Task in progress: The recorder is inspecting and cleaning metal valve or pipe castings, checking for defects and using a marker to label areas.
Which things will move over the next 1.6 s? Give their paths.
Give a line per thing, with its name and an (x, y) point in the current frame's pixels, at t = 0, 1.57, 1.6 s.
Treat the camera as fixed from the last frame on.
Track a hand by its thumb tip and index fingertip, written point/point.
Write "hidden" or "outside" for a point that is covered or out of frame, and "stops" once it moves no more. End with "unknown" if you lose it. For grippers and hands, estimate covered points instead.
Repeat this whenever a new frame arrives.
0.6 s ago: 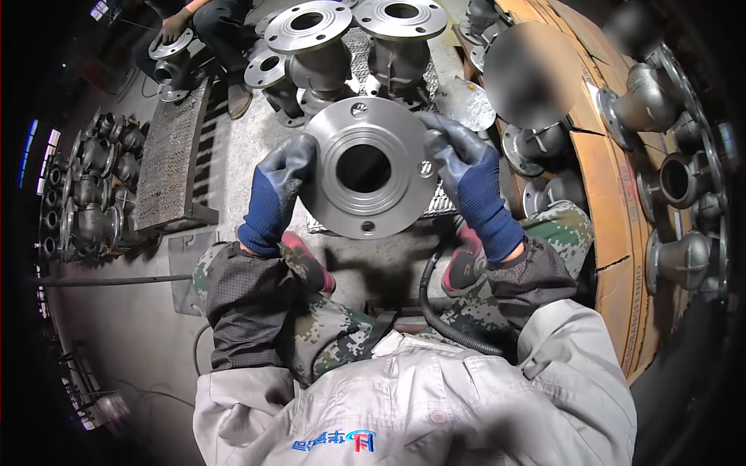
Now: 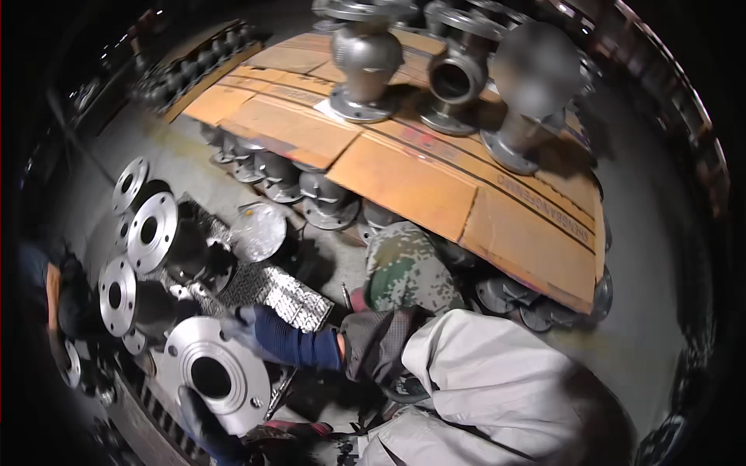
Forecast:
flanged metal valve casting: (214, 375) (592, 176) (593, 175)
left hand: (187, 397)/(183, 380) (355, 220)/(337, 205) (305, 229)/(286, 216)
right hand: (222, 319)/(223, 325) (651, 163)/(650, 149) (655, 165)/(655, 151)

